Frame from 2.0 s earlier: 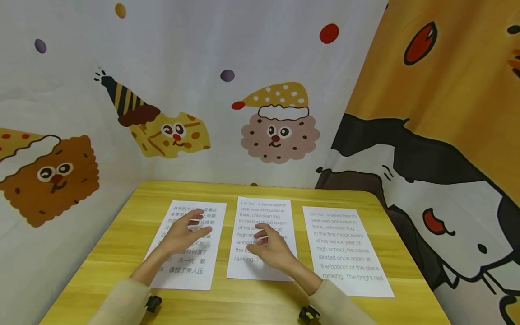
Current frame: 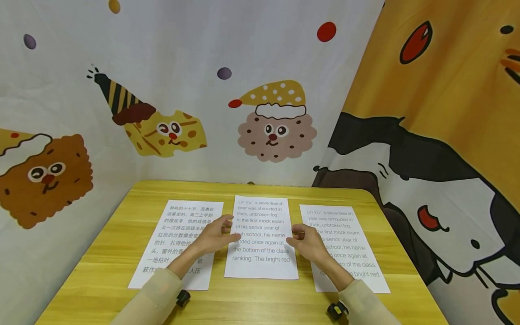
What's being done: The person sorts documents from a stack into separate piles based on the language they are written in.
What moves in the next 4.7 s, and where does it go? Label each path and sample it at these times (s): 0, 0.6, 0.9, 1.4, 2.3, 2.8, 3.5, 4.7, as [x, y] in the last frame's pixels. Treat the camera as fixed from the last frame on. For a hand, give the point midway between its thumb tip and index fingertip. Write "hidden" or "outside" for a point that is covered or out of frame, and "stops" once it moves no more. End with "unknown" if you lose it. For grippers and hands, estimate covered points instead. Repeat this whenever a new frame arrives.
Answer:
white sheet with English text: [262, 236] [262, 236] [261, 236] [261, 236] [261, 233] [265, 233] [284, 232] [319, 238]
left hand: [238, 227] [236, 223] [236, 225] [236, 225] [233, 224] [238, 222] [256, 222] [290, 227]
right hand: [291, 235] [292, 231] [291, 231] [290, 232] [291, 229] [295, 228] [315, 226] [351, 234]

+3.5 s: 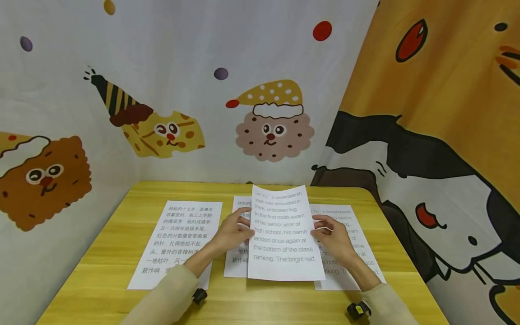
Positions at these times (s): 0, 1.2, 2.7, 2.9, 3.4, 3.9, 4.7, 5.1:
white sheet with English text: [283, 231] [318, 237] [340, 242] stops
left hand: [254, 221] [289, 226] [311, 234] [311, 234] [309, 236] [309, 237] [305, 231] [284, 222]
right hand: [314, 225] [349, 233] [372, 237] [371, 237] [372, 239] [373, 239] [356, 229] [334, 226]

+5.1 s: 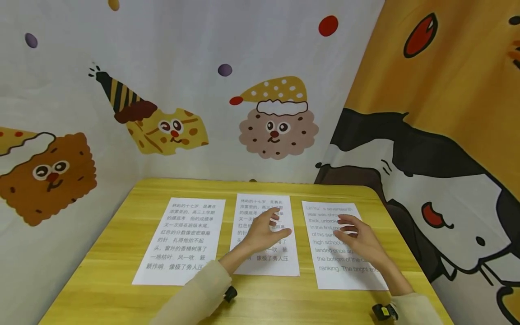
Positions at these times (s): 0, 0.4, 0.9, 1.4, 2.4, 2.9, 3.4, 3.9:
left hand: [287, 220] [262, 220] [241, 224] [238, 225] [239, 225] [236, 223] stops
right hand: [337, 225] [317, 225] [300, 227] [296, 231] [294, 229] [293, 227] stops

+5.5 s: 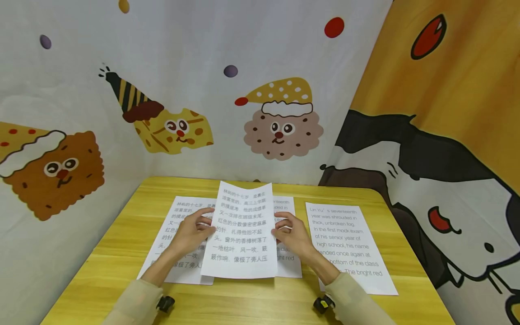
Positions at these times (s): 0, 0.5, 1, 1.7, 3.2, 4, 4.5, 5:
white sheet with Chinese text: [241, 229] [226, 229] [211, 233] [191, 236] [186, 237] stops
left hand: [215, 220] [199, 221] [184, 225] [165, 226] [160, 228] [159, 230] [160, 227] [181, 219]
right hand: [274, 224] [259, 224] [245, 227] [226, 230] [220, 236] [221, 236] [224, 235] [240, 226]

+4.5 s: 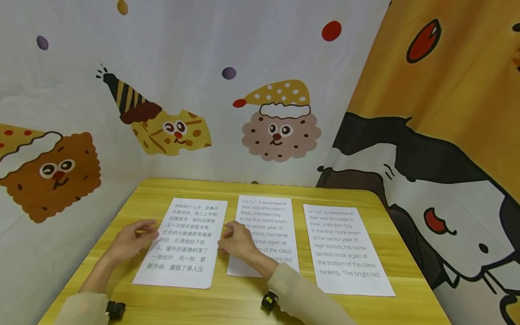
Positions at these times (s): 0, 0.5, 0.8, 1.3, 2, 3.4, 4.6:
left hand: [157, 229] [179, 221] [195, 217] [220, 215] [238, 224] stops
right hand: [222, 236] [238, 227] [254, 223] [278, 224] [295, 233] [294, 233] [299, 232]

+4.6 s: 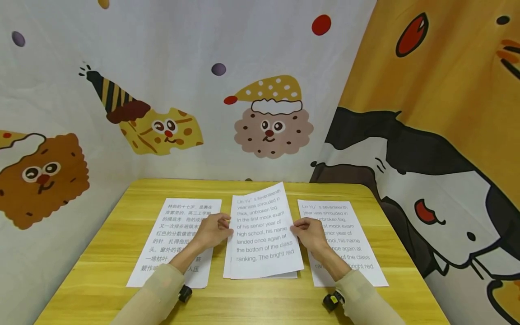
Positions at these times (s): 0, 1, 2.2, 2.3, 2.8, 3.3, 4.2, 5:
white sheet with English text: [262, 230] [268, 226] [300, 226] [303, 226] [321, 229] [334, 233] [338, 240] [338, 241]
left hand: [232, 226] [239, 220] [269, 215] [273, 216] [290, 221] [303, 224] [308, 230] [307, 230]
right hand: [294, 228] [298, 224] [331, 223] [335, 223] [353, 227] [367, 230] [371, 236] [372, 236]

